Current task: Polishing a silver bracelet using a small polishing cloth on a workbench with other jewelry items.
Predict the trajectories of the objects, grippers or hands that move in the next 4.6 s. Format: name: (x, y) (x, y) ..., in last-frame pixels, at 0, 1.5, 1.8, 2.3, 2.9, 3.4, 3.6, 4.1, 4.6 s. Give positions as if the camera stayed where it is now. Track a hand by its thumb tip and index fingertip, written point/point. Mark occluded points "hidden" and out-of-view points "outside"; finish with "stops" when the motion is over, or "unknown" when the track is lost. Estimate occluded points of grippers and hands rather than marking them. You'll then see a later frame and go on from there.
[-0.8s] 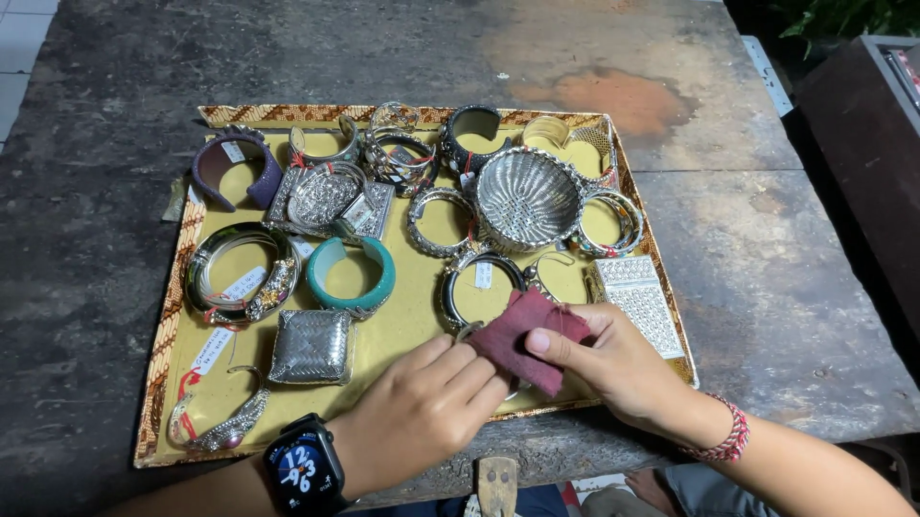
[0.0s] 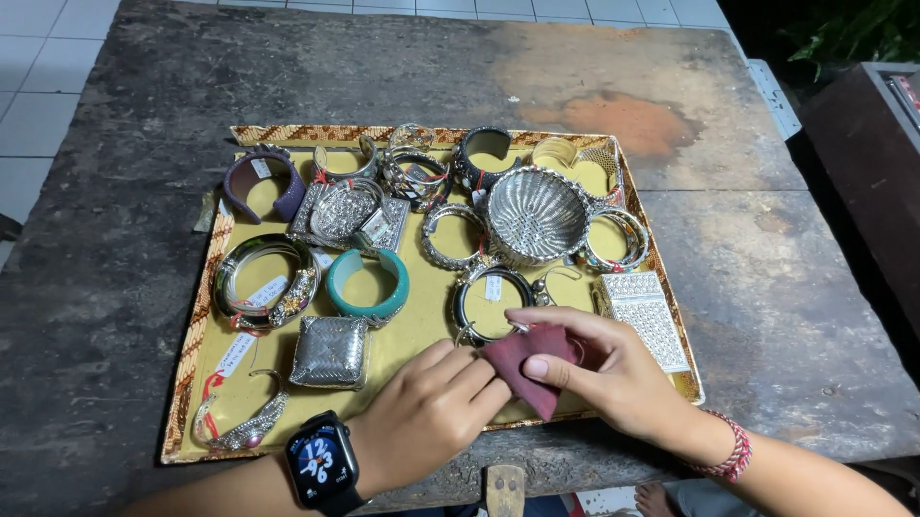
maroon polishing cloth: (530, 363) (545, 340) (539, 369) (542, 369) (547, 372) (546, 368) (540, 392) (550, 412) (547, 412)
ornate silver bracelet: (499, 359) (511, 369) (516, 356) (507, 368) (504, 390) (489, 370) (490, 406) (502, 404) (500, 407)
left hand: (499, 384)/(485, 404) (519, 386)/(495, 386) (509, 393)/(496, 388) (523, 409)/(495, 402) (520, 420)/(536, 382) (511, 394)/(503, 362) (523, 433)/(523, 377) (522, 435)/(524, 387) (525, 459)/(527, 391)
right hand: (529, 365)/(510, 320) (556, 338)/(531, 308) (543, 369)/(525, 306) (555, 375)/(533, 309) (559, 378)/(543, 327) (549, 376)/(541, 372) (536, 389)/(540, 397) (534, 419)/(568, 419) (548, 423)/(529, 416)

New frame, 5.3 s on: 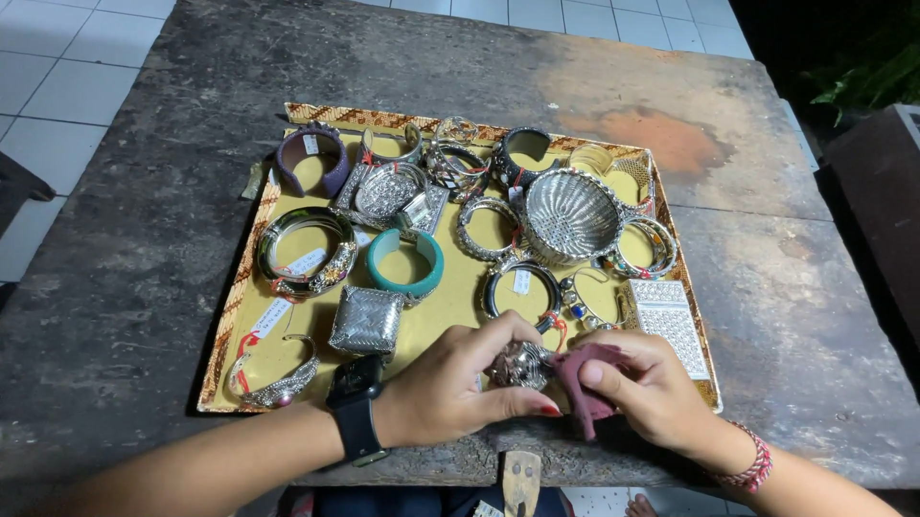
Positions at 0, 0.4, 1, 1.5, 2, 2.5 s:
maroon polishing cloth: (586, 381) (572, 365) (602, 319) (580, 345) (583, 340) (577, 352)
ornate silver bracelet: (522, 366) (520, 365) (519, 317) (535, 359) (542, 382) (540, 381)
left hand: (546, 404)/(537, 348) (554, 405)/(539, 351) (529, 353)/(507, 316) (539, 378)/(528, 357) (556, 409)/(548, 385) (552, 408)/(551, 382)
right hand: (583, 366)/(582, 398) (568, 357)/(561, 376) (607, 319)/(586, 309) (575, 349)/(548, 301) (589, 334)/(561, 345) (588, 351)/(568, 342)

